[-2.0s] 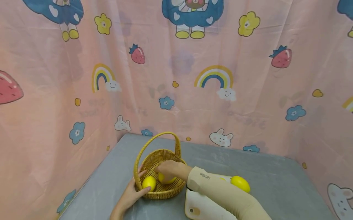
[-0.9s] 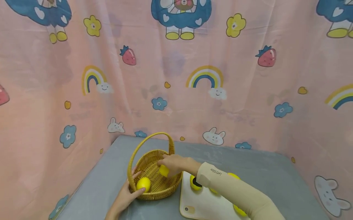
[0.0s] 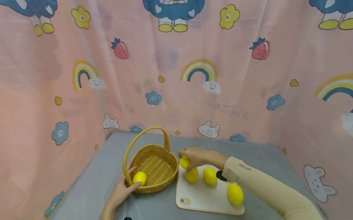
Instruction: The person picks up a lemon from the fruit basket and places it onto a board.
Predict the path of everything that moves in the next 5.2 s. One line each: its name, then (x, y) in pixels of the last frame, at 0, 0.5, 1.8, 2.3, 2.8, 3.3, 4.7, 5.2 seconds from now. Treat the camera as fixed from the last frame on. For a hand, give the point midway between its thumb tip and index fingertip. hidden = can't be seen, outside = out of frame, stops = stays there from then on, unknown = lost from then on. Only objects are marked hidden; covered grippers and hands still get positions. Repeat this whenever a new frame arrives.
yellow lemon: (186, 163) (199, 174) (217, 198) stops
yellow lemon: (140, 178) (140, 178) (140, 178) (140, 178) (140, 178) (140, 178) (137, 179) (148, 178)
right hand: (188, 165) (201, 175) (217, 199) (217, 198) (198, 181) (161, 168) (141, 180) (151, 179)

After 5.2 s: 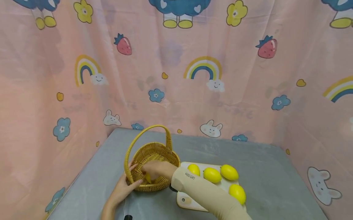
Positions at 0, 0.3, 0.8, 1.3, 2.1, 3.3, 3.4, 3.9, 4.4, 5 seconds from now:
yellow lemon: (149, 177) (152, 176) (155, 173) (158, 171) (166, 174) (184, 184) (186, 186) (193, 195) (194, 198) (196, 197)
right hand: (153, 178) (156, 176) (158, 175) (160, 173) (168, 176) (186, 188) (188, 190) (195, 197) (197, 202) (200, 199)

